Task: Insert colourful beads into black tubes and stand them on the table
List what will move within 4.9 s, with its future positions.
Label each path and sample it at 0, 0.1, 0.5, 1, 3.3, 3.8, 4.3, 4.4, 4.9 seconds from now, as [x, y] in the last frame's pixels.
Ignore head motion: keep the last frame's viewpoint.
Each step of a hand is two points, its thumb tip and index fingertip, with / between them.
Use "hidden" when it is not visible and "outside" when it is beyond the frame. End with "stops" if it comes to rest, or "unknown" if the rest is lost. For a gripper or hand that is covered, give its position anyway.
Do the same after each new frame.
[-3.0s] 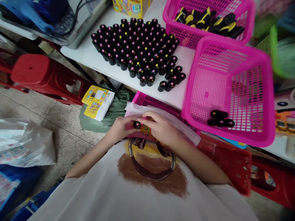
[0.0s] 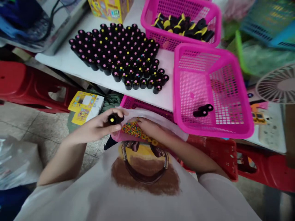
black tube with yellow tip: [113, 119] [107, 122] [104, 124] [112, 128] hidden [150, 91] stops
black tube with pink tip: [206, 109] [206, 109] [206, 109] [206, 109] hidden hidden [113, 128] [112, 128] [114, 128]
black tube with pink tip: [200, 114] [200, 114] [200, 114] [200, 114] hidden hidden [101, 133] [102, 132] [106, 132]
left hand: [123, 127]/[124, 121] [114, 128]/[117, 122] [111, 128]/[108, 122] [115, 133]/[115, 124] [200, 122]/[213, 110] [201, 104]/[213, 112] [115, 131]/[113, 123] [114, 131]/[112, 124] [116, 132]/[113, 123]
right hand: [134, 125]/[131, 124] [133, 125]/[129, 125] [127, 130]/[122, 131] [128, 132]/[120, 133] [140, 128]/[137, 130] unknown

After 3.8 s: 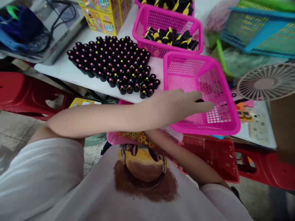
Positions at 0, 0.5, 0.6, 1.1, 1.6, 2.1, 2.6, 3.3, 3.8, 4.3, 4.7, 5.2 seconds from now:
black tube with pink tip: hidden [106, 131] [105, 131] [109, 131] [115, 134] [120, 134] [124, 110] [135, 96] stops
black tube with pink tip: hidden [99, 136] [100, 136] [104, 136] [110, 139] [115, 138] [120, 114] [119, 114] [94, 129] [105, 132] [117, 137] [125, 134]
left hand: [186, 103]/[199, 110] [111, 134]/[108, 126] [110, 134]/[107, 127] [112, 135]/[109, 127] [117, 138]/[117, 132] [122, 137]/[122, 131] [127, 114]/[126, 106] [126, 114]/[121, 100] [100, 130]/[88, 129] [105, 138]/[100, 130] [117, 141]/[116, 133] [124, 139]/[122, 131]

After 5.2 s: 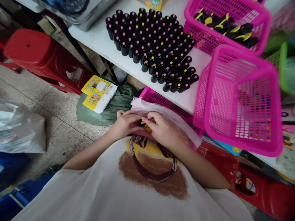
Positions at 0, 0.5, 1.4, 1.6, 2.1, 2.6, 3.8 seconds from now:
black tube with pink tip: [141, 123] [136, 119] [157, 128] [160, 127] [169, 128] [183, 141] hidden
yellow flip cap: hidden hidden [164, 130] [166, 128] [176, 126] [188, 141] [260, 8]
left hand: [142, 128]/[142, 120] [138, 124]/[137, 117] [157, 133]/[159, 125] [160, 133]/[164, 123] [174, 120]/[166, 116] unknown
right hand: [145, 120]/[142, 121] [158, 132]/[157, 132] [167, 132]/[166, 128] [169, 131]/[167, 130] [168, 140]/[182, 128] [184, 141]/[189, 132] [201, 138]/[212, 129]

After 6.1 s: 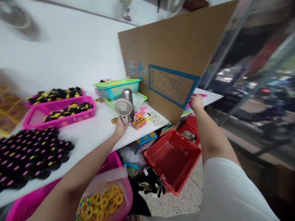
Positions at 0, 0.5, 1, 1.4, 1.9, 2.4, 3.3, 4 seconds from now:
lined pink basket of beads and caps: [101, 200] [101, 200] [82, 216] [66, 220] stops
black tube with pink tip: hidden [41, 176] [41, 176] [41, 176] [42, 178] [29, 217] [40, 215] outside
yellow flip cap: hidden hidden hidden hidden [81, 196] [27, 214] [42, 214] outside

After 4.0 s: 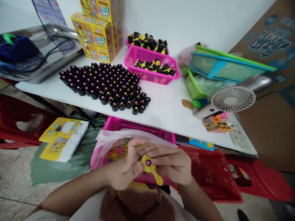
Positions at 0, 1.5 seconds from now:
black tube with pink tip: [148, 163] [119, 154]
yellow flip cap: [150, 166] [122, 152]
left hand: [143, 168]/[149, 148] [123, 156]/[126, 147]
right hand: [159, 171]/[155, 161] [178, 147]/[179, 142]

